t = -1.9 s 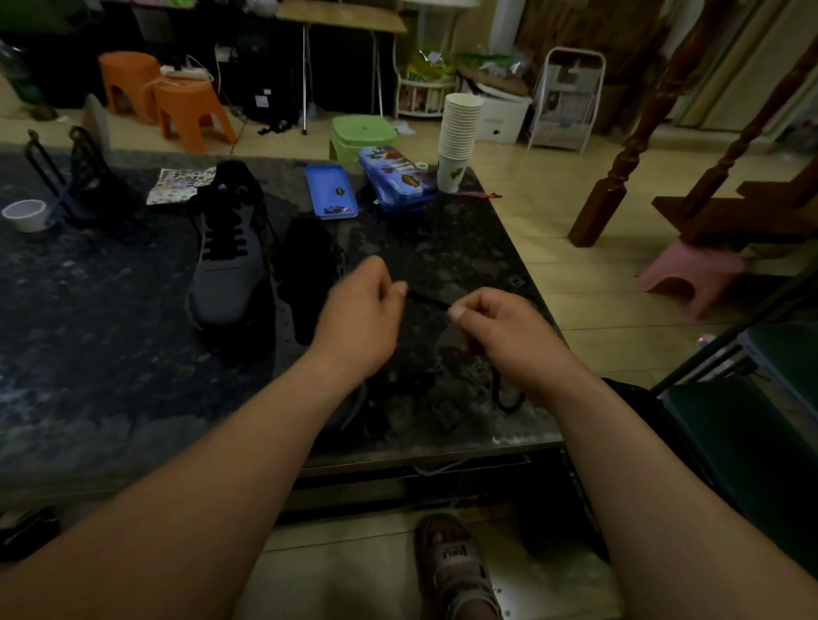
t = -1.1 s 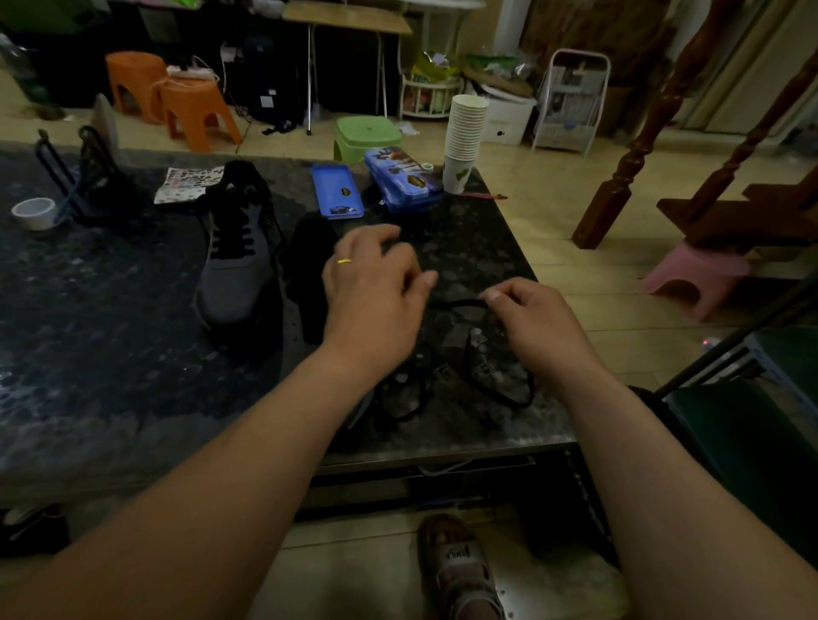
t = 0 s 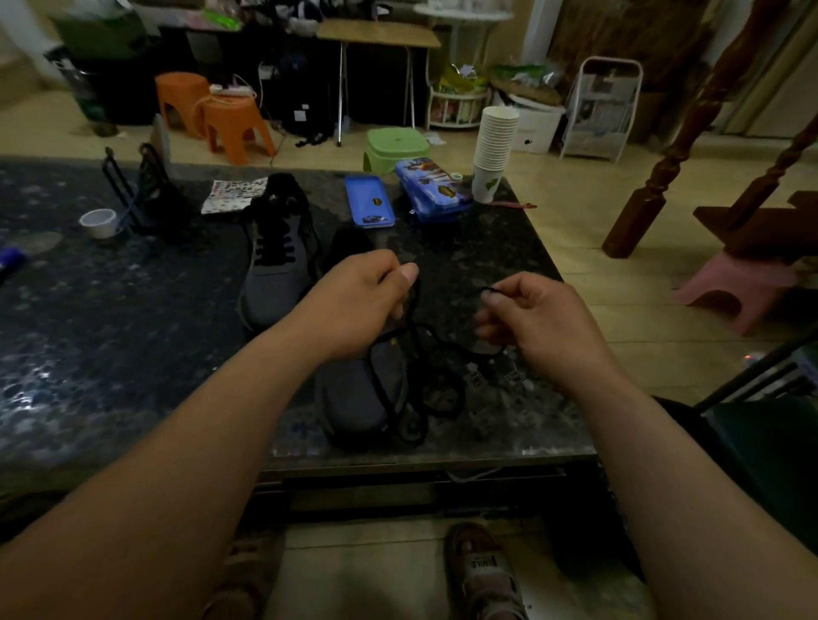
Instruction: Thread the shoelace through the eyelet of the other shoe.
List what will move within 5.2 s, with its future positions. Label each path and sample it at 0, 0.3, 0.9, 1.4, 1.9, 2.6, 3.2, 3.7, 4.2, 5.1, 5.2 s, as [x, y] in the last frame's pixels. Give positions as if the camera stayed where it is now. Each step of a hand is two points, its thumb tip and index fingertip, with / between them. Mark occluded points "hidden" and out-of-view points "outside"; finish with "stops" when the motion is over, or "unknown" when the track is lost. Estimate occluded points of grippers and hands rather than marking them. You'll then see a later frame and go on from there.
black shoelace: [428, 364] [418, 366] [398, 388] [404, 403] [390, 410] [387, 415] [399, 408] [397, 412] [397, 407] [405, 408] [405, 409]
gray sneaker: [360, 360] [360, 360] [360, 360] [360, 360] [360, 360] [360, 360] [360, 360] [360, 360] [360, 360] [353, 342] [350, 341]
left hand: [409, 267]/[391, 299] [365, 310]/[354, 331] [344, 248]/[333, 267] [306, 308]/[302, 319] [322, 316]/[321, 319] [311, 314]/[317, 328] [314, 337]/[316, 351] [323, 336]/[318, 351] [324, 343]/[322, 352] [324, 344]/[313, 350] [326, 343]/[313, 348]
right hand: [489, 294]/[482, 302] [461, 261]/[453, 274] [357, 282]/[346, 296] [410, 334]/[430, 359] [342, 312]/[340, 340] [325, 329]/[328, 341] [347, 328]/[348, 346] [346, 330]/[338, 341] [344, 338]/[336, 335] [344, 343]/[338, 349] [340, 338]/[339, 347]

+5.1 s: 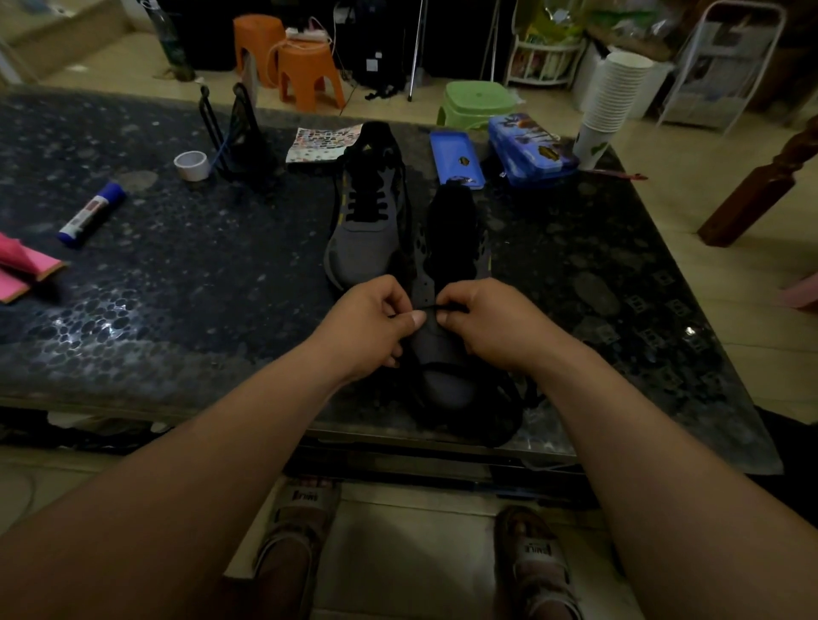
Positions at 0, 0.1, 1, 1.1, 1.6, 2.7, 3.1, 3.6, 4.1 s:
black shoelace: [501, 390] [502, 392] [502, 382] [498, 387] [493, 397] [508, 338] [481, 381] [469, 391] [470, 395]
gray sneaker: [447, 313] [446, 311] [454, 308] [454, 306] [449, 304] [462, 308] stops
left hand: [418, 312]/[406, 317] [421, 311]/[407, 314] [441, 328]/[414, 309] [443, 329]/[414, 309] [442, 330]/[415, 311] [469, 295]/[455, 264] [441, 251]/[441, 259] [430, 240]/[434, 230] [471, 324]/[470, 308]
right hand: [439, 313]/[433, 319] [437, 308]/[435, 317] [527, 255]/[540, 252] [484, 276]/[489, 252] [441, 306]/[433, 287] [557, 228]/[539, 261] [541, 268]/[528, 299] [494, 312]/[495, 336] [497, 325]/[498, 347]

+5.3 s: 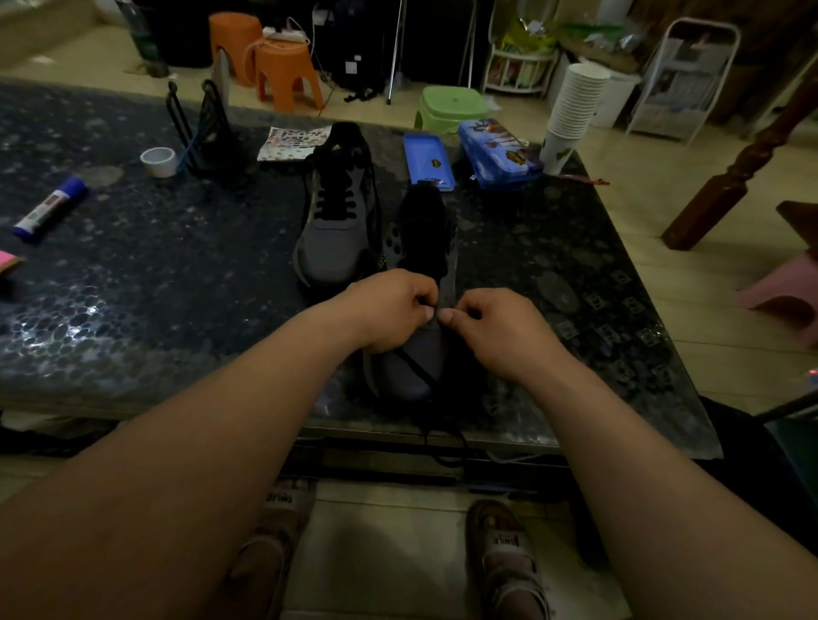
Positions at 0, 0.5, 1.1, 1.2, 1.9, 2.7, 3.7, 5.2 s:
black shoelace: [432, 386] [429, 382] [423, 378] [421, 380] [423, 381] [405, 319] [451, 257] [436, 199]
left hand: [429, 308]/[423, 320] [392, 255]/[401, 262] [421, 307]/[414, 308] [401, 267]/[391, 270] [412, 277]/[404, 276] [393, 30]/[394, 44] [437, 11]/[462, 50] [436, 237]/[437, 230]
right hand: [441, 309]/[459, 331] [421, 331]/[461, 330] [417, 334]/[446, 326] [417, 336]/[446, 326] [418, 335]/[449, 326] [411, 120]/[404, 137] [502, 39]/[478, 56] outside/[445, 11]

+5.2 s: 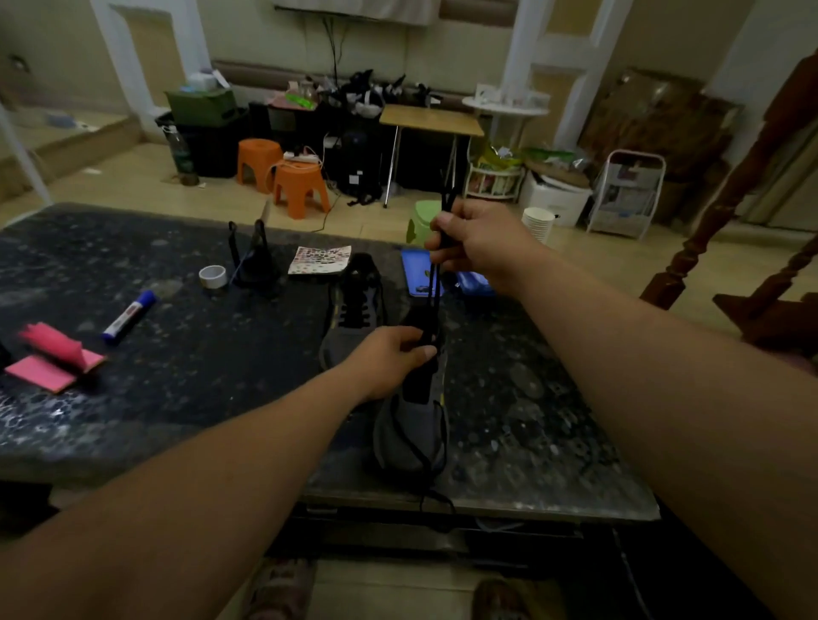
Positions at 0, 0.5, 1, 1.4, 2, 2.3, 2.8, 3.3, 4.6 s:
black shoelace: [432, 326] [424, 309] [412, 360] [402, 400] [414, 410] [419, 364] [429, 303] [424, 300] [423, 384]
left hand: [432, 348]/[432, 341] [436, 271]/[438, 295] [430, 263]/[433, 287] [401, 346]/[387, 350] [409, 373]/[406, 364] [414, 377]/[407, 365] [412, 389]/[398, 374] [433, 322]/[429, 332] [411, 388]/[419, 386]
right hand: [442, 217]/[436, 230] [426, 197]/[419, 210] [414, 357]/[403, 352] [414, 346]/[413, 364] [420, 333]/[417, 353] [433, 292]/[426, 307] [445, 243]/[437, 247] [428, 231]/[416, 245] [418, 355]/[442, 377]

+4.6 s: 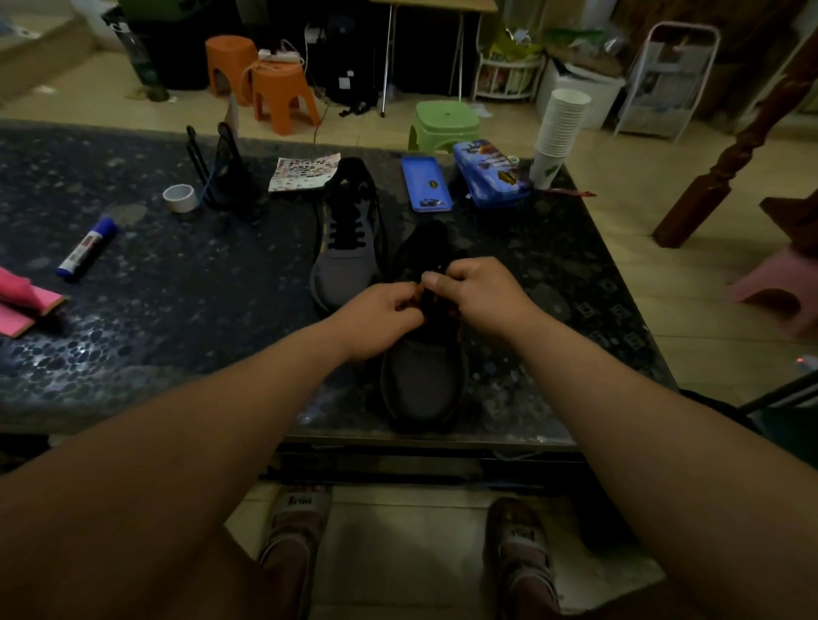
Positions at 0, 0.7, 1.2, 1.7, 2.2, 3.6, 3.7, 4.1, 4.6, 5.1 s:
black shoelace: [431, 313] [426, 315] [414, 316] [417, 315] [432, 310] [439, 337] [439, 337] [438, 342] [440, 342] [455, 337]
left hand: [416, 319]/[426, 316] [418, 308]/[412, 310] [406, 310]/[398, 311] [407, 306]/[397, 306] [417, 296]/[411, 293] [428, 343]/[428, 334] [426, 342]/[425, 332] [430, 352]/[433, 344] [426, 346]/[426, 344] [460, 358]/[438, 357]
right hand: [424, 278]/[453, 304] [432, 319]/[428, 305] [419, 311]/[436, 304] [427, 320]/[434, 314] [449, 294]/[455, 304] [447, 348]/[453, 335] [450, 345]/[458, 334] [441, 349]/[435, 340] [454, 343]/[463, 334] [479, 325]/[469, 331]

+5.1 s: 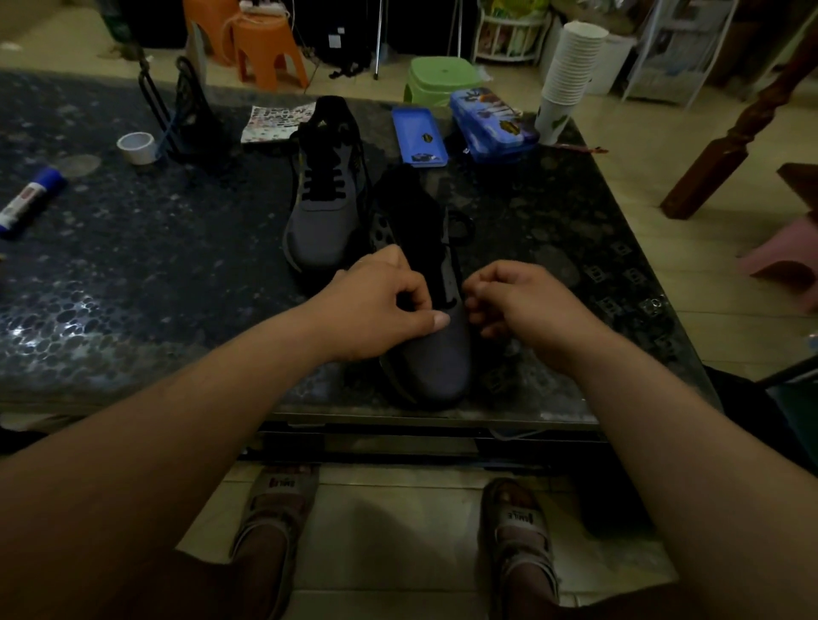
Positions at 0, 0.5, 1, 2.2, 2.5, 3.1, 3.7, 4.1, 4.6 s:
black shoelace: [447, 297] [443, 277] [468, 265] [445, 273] [449, 285] [460, 269] [460, 265] [457, 263] [457, 259]
left hand: [454, 321]/[428, 321] [450, 292]/[431, 307] [449, 287]/[441, 292] [450, 307]/[442, 313] [421, 312]/[416, 308] [439, 305]/[439, 300] [434, 308]/[431, 298] [429, 298]/[426, 299] [426, 287]/[431, 282]
right hand: [476, 286]/[465, 293] [439, 244]/[456, 259] [481, 227]/[481, 244] [445, 271]/[448, 271] [458, 262]/[460, 256] [456, 210]/[457, 221] [482, 185]/[479, 205] [462, 192]/[462, 211] [474, 189]/[462, 191]

